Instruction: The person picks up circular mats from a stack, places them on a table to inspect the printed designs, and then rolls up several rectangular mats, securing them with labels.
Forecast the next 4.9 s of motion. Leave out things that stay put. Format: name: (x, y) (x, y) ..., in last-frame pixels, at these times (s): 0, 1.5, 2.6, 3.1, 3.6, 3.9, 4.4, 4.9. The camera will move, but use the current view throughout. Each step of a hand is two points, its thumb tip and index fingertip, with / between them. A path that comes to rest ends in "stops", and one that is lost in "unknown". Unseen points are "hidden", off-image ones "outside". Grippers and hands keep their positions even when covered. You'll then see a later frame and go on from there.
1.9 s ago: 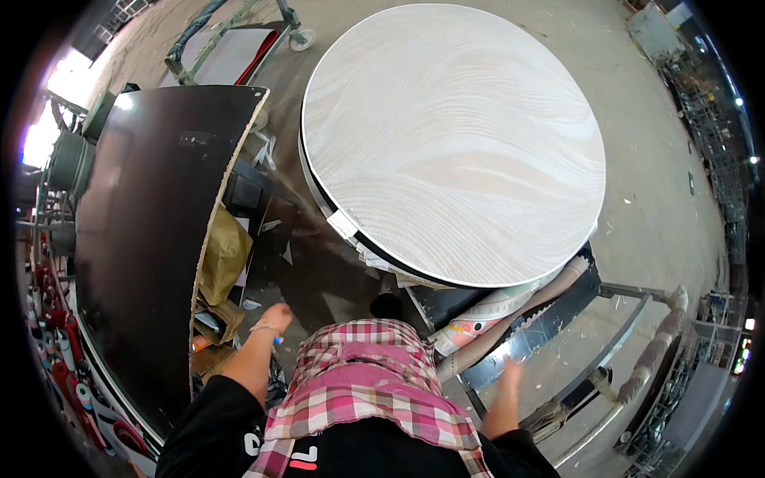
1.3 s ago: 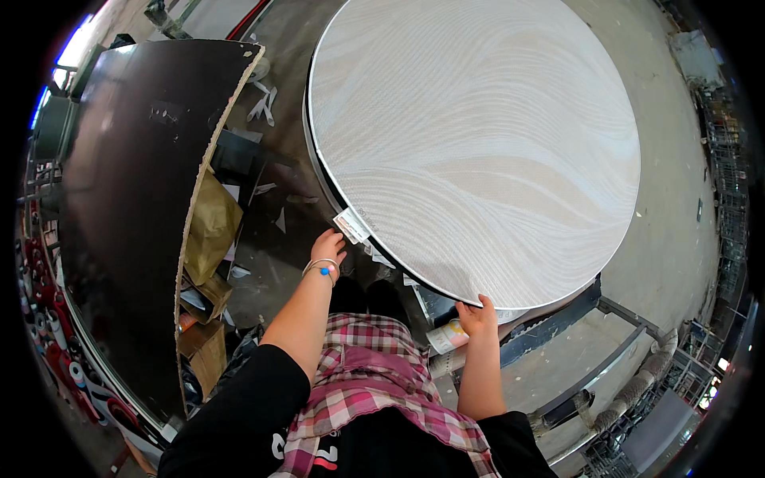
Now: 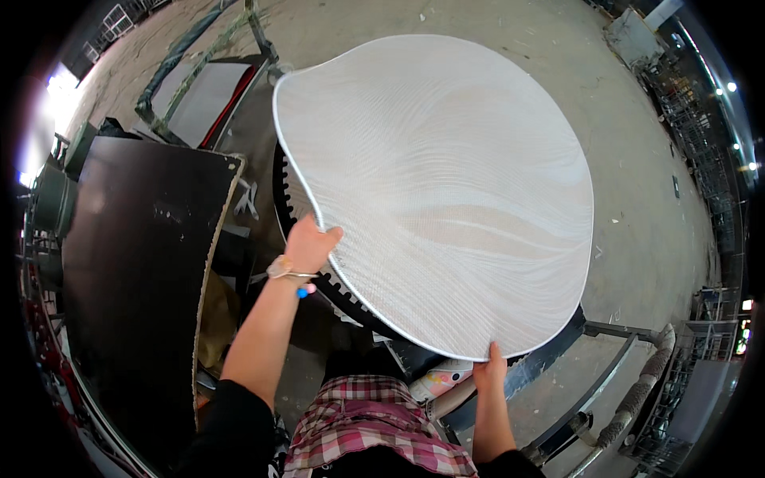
white wave-patterned round mat: (440, 191) (73, 353) (119, 311) (106, 303) stops
bunch of beige navy-edged round mats: hidden hidden (440, 194) (446, 186) (448, 139) (447, 164) (412, 198) (413, 217)

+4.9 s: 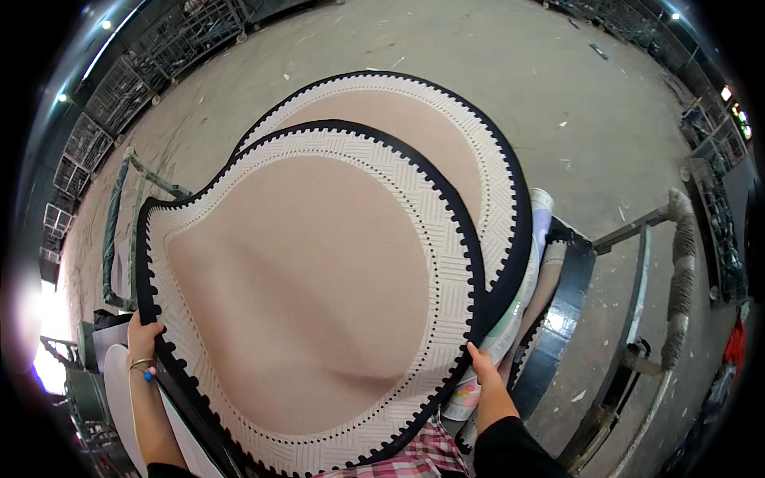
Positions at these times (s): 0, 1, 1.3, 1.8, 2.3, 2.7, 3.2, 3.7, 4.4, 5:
bunch of beige navy-edged round mats: (305, 293) (121, 440) hidden outside (163, 472) (161, 443) stops
bunch of beige navy-edged round mats: (400, 125) (400, 125) (400, 125) (400, 125) (400, 125) (354, 214) (328, 205) (333, 201) (328, 260) (326, 244)
right hand: (468, 345)/(470, 349) outside unknown

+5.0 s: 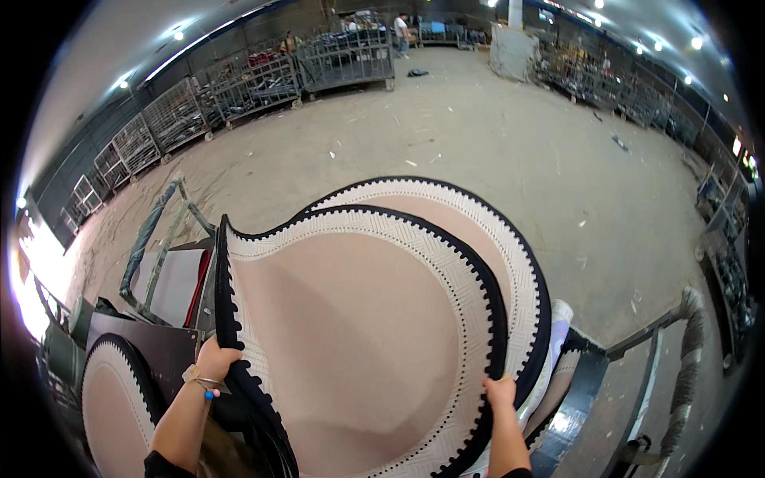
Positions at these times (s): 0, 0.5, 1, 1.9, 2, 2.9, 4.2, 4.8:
bunch of beige navy-edged round mats: (356, 341) (254, 400) hidden (147, 464) (136, 449) stops
bunch of beige navy-edged round mats: (442, 213) (442, 213) (442, 213) (442, 213) (442, 213) (401, 317) (434, 360) (353, 399)
left hand: (236, 355)/(236, 342) (126, 468)/(122, 444) unknown
right hand: (483, 382)/(492, 376) outside unknown

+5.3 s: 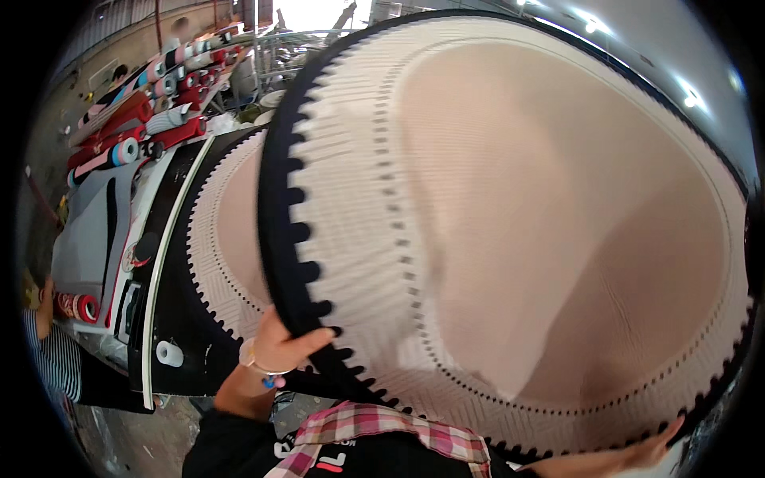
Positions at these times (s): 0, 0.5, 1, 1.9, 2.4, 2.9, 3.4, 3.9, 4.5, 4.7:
bunch of beige navy-edged round mats: (538, 233) (346, 219) (416, 231) (416, 231) (416, 231) (416, 231) (416, 231) (416, 231) hidden hidden
bunch of beige navy-edged round mats: (567, 391) (567, 391) (567, 391) (586, 398) (588, 406) (577, 404) (574, 399) (594, 386) (449, 197) (341, 210)
left hand: (328, 335)/(319, 307) (246, 335)/(242, 333) (309, 336)/(305, 330) (528, 369)/(505, 372) (557, 365)/(559, 352) (580, 358)/(586, 348) (583, 354)/(588, 343) (590, 344)/(589, 328) (229, 304)/(211, 279) (226, 319)/(215, 307)
right hand: (681, 415)/(674, 418) (510, 319)/(509, 315) (466, 470)/(459, 470) (576, 445)/(569, 447) (534, 469)/(523, 472) outside outside (616, 471)/(610, 475) (668, 318)/(658, 321) (567, 290)/(566, 288)

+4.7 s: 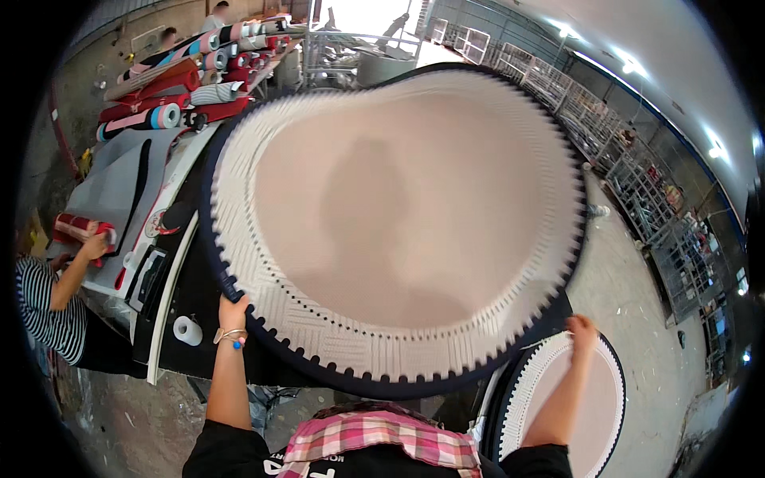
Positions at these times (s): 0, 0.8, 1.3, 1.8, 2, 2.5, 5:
bunch of beige navy-edged round mats: (394, 215) (518, 320) (562, 344) (562, 344) (562, 344) (562, 344) hidden
bunch of beige navy-edged round mats: (574, 412) (574, 412) (573, 433) (591, 427) (584, 425) (568, 442) (564, 236)
left hand: (257, 294)/(248, 281) (444, 331)/(452, 310) (444, 316)/(458, 293) (511, 380)/(512, 367) (540, 393)/(526, 398) (588, 409)/(593, 394) (345, 292)/(334, 263)
right hand: (577, 327)/(577, 325) outside outside (565, 473)/(560, 475) outside outside (725, 344)/(726, 336)

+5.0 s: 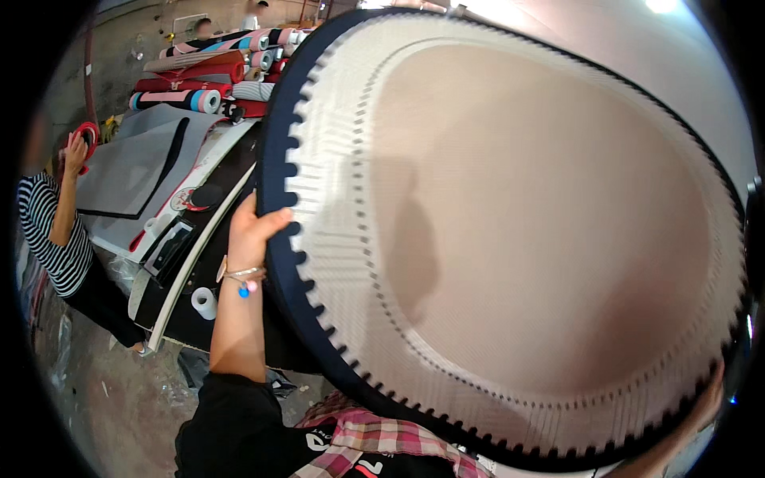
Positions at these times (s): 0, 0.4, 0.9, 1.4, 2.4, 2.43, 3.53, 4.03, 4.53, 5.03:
bunch of beige navy-edged round mats: (526, 227) (396, 210) stops
bunch of beige navy-edged round mats: (537, 443) (537, 443) (537, 443) (525, 451) (518, 439) (517, 440) (525, 446) (533, 458) outside outside
bunch of white paper labels: (437, 445) (437, 445) (437, 445) (437, 445) (437, 445) (437, 445) (442, 459) (433, 451) (497, 421) (473, 427)
left hand: (296, 210)/(294, 191) (269, 263)/(259, 241) (417, 310)/(424, 293) (433, 293)/(441, 276) (430, 434)/(438, 423) (429, 441)/(436, 427) (449, 454)/(448, 448) (446, 440)/(440, 438) (514, 409)/(514, 400) (484, 420)/(489, 404)
right hand: (711, 352)/(711, 346) (534, 358)/(533, 355) outside outside/(405, 475) outside outside outside outside outside outside

